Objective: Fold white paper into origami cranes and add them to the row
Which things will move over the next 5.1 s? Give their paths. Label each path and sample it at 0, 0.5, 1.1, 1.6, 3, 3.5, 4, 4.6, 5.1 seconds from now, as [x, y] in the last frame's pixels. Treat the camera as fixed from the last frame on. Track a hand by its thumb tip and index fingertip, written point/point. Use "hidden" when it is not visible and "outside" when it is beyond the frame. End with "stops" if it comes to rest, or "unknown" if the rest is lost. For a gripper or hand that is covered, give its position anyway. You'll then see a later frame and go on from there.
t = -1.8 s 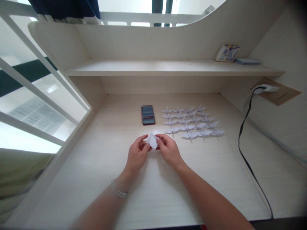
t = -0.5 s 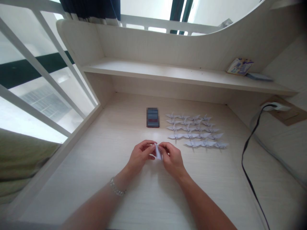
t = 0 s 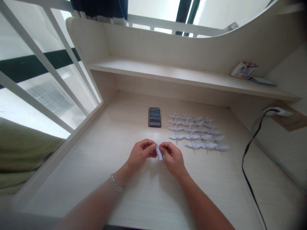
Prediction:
partly folded white origami paper: [159, 152] [159, 153] [160, 157] [159, 152] [156, 152] [156, 150] [159, 145] stops
left hand: [156, 146]/[157, 147] [157, 146]/[158, 147] [160, 155]/[160, 151] [159, 153]/[159, 146] [154, 150]/[157, 147] [157, 149]/[157, 145] [157, 149]/[156, 141] [157, 153]/[160, 142] [158, 151]/[160, 142]
right hand: [161, 148]/[159, 148] [162, 148]/[160, 148] [159, 150]/[160, 146] [164, 146]/[162, 146] [162, 148]/[160, 147] [165, 144]/[164, 144] [163, 149]/[159, 143] stops

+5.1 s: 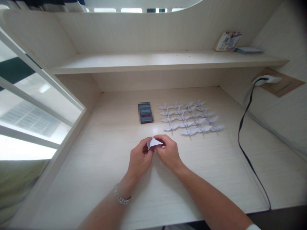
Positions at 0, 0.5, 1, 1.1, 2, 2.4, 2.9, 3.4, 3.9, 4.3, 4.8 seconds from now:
partly folded white origami paper: [153, 143] [145, 145] [150, 149] [149, 149] [151, 150] [152, 150] [151, 150] [150, 149] [150, 150] [150, 152] [152, 154]
left hand: [153, 149]/[153, 139] [148, 143]/[147, 141] [152, 145]/[153, 142] [153, 146]/[153, 142] [153, 150]/[156, 143] [155, 150]/[155, 142] [152, 149]/[154, 142] [149, 149]/[153, 142] [152, 148]/[154, 143] [154, 150]/[156, 155] [155, 154]/[154, 159]
right hand: [158, 145]/[153, 138] [150, 150]/[149, 140] [155, 144]/[152, 143] [154, 145]/[151, 144] [155, 150]/[152, 146] [155, 147]/[152, 146] stops

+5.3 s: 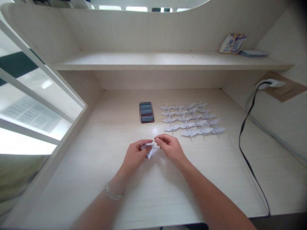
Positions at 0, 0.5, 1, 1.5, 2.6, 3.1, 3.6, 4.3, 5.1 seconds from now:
right hand: [156, 140]/[154, 141] [155, 145]/[155, 143] [155, 145]/[155, 141] [155, 146]/[153, 143] [152, 146]/[153, 145] [156, 143]/[154, 142] [155, 144]/[153, 144] stops

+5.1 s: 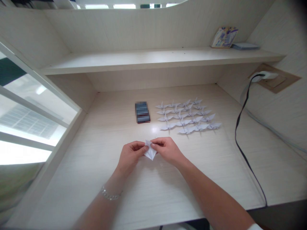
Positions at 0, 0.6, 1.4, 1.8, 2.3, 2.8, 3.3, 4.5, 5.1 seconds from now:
partly folded white origami paper: [151, 151] [151, 156] [151, 159] [152, 160] [152, 160] [152, 158] [150, 153] [149, 145] [149, 144]
left hand: [149, 148]/[148, 146] [152, 153]/[153, 153] [152, 156]/[152, 157] [152, 155]/[152, 157] [152, 156]/[152, 158] [152, 155]/[153, 157] [150, 149]/[151, 150] [153, 155]/[150, 143] [151, 154]/[149, 140]
right hand: [151, 146]/[146, 144] [152, 146]/[149, 141] [154, 143]/[152, 141] [151, 147]/[151, 143] [152, 145]/[151, 139] [155, 139]/[153, 136] [150, 146]/[149, 143] [150, 144]/[150, 141] [150, 144]/[150, 141]

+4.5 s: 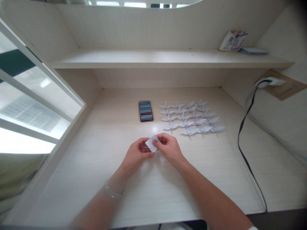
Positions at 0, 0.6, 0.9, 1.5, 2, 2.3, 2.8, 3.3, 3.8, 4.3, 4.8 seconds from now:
partly folded white origami paper: [153, 144] [153, 143] [151, 148] [151, 150] [151, 144] [151, 142] [155, 146] [153, 146] [154, 139] stops
left hand: [155, 154]/[153, 142] [154, 152]/[152, 139] [150, 145]/[150, 142] [150, 145]/[150, 143] [153, 147]/[150, 141] [152, 145]/[151, 143] [153, 148]/[152, 151] [151, 145]/[151, 147] [149, 145]/[148, 140] [150, 146]/[151, 149] [149, 144]/[149, 145]
right hand: [153, 142]/[153, 140] [153, 143]/[154, 140] [153, 145]/[151, 142] [153, 147]/[151, 145] [153, 143]/[155, 142] [154, 141]/[159, 140] [153, 143]/[152, 145] [158, 135]/[153, 143] [157, 137]/[161, 142] stops

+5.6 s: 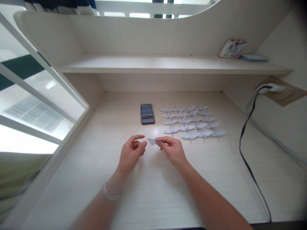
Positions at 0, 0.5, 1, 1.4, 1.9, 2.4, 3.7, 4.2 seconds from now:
partly folded white origami paper: [153, 141] [150, 144] [150, 145] [152, 144] [152, 145] [152, 146] [149, 151] [149, 149]
left hand: [146, 142]/[145, 138] [149, 145]/[149, 142] [146, 143]/[148, 140] [146, 144]/[149, 139] [146, 144]/[147, 141] [149, 147]/[149, 143] [151, 150]/[151, 145] [150, 146]/[151, 145]

